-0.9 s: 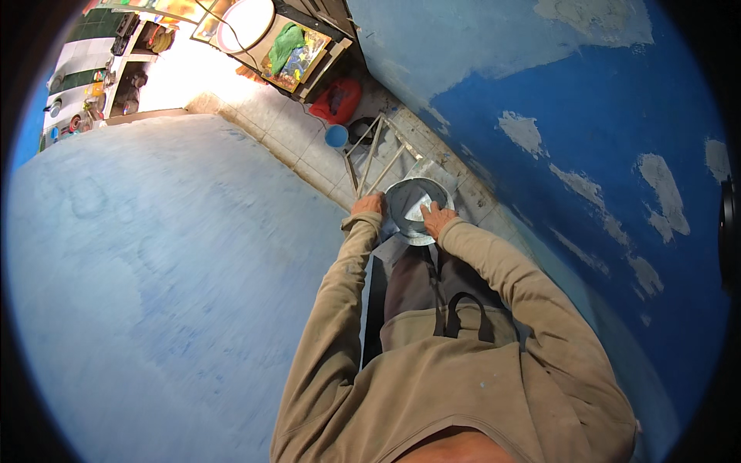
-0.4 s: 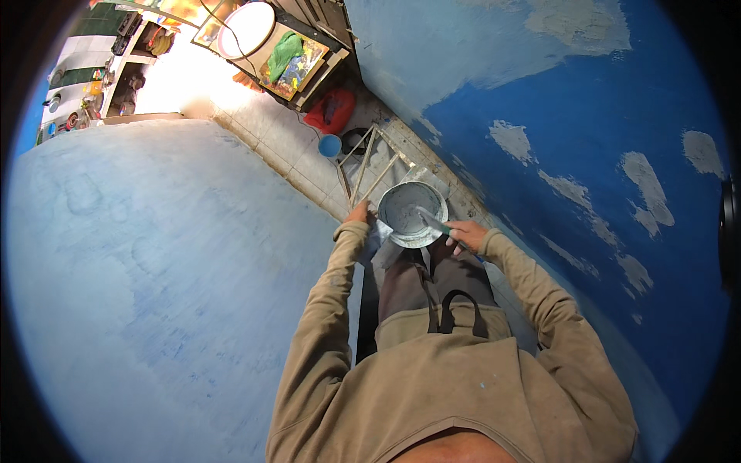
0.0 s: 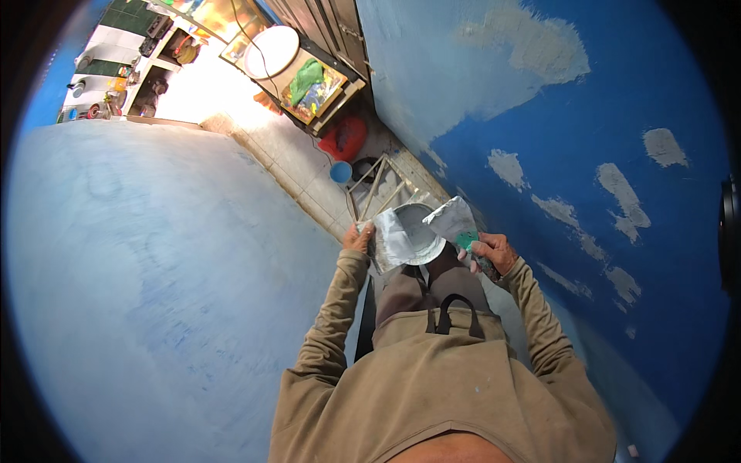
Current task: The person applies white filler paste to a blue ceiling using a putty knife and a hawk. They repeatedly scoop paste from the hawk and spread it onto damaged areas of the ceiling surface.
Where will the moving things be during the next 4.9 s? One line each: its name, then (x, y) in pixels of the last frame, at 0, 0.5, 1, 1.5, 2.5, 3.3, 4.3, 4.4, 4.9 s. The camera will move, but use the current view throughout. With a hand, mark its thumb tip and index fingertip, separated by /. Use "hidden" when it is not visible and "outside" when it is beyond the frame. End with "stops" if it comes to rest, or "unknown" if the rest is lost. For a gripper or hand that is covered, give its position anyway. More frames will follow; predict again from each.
green-handled putty knife: (457, 226) (476, 191) (505, 188) (683, 238) hidden hidden hidden hidden hidden
wide metal scraper (hawk): (389, 236) (426, 207) (430, 190) (383, 162) (409, 167) (398, 173) (405, 167) (407, 162) (411, 174)
left hand: (372, 223)/(371, 222) (394, 184)/(392, 186) (401, 171)/(393, 168) (352, 151)/(350, 150) (383, 149)/(387, 138) (386, 151)/(388, 143) (395, 151)/(384, 138) (396, 149)/(386, 137) (388, 159)/(387, 153)
right hand: (473, 244)/(463, 249) (496, 215)/(489, 187) (535, 218)/(510, 184) (660, 299)/(681, 247) unknown

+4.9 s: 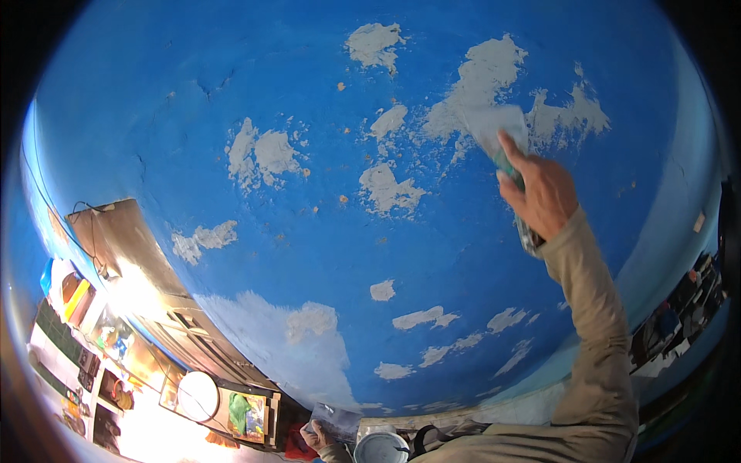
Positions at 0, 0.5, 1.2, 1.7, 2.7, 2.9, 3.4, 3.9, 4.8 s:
green-handled putty knife: (501, 137) (426, 86) (422, 76) (422, 103) (401, 162) (434, 185) (396, 224) (363, 367) (375, 205)
wide metal scraper (hawk): (333, 422) (333, 424) (327, 426) (332, 425) (341, 419) (339, 427) (334, 424) (329, 392) (346, 392)
left hand: (314, 424)/(313, 422) (312, 425)/(308, 426) (306, 424)/(305, 426) (312, 425)/(312, 427) (319, 418)/(319, 421) (317, 428)/(316, 430) (313, 425)/(312, 425) (314, 398)/(305, 393) (329, 397)/(322, 393)
right hand: (504, 177)/(505, 132) (463, 114)/(429, 88) (459, 112)/(424, 77) (468, 128)/(427, 107) (441, 181)/(407, 168) (461, 213)/(430, 188) (418, 257)/(394, 228) (400, 376)/(367, 362) (401, 234)/(373, 214)

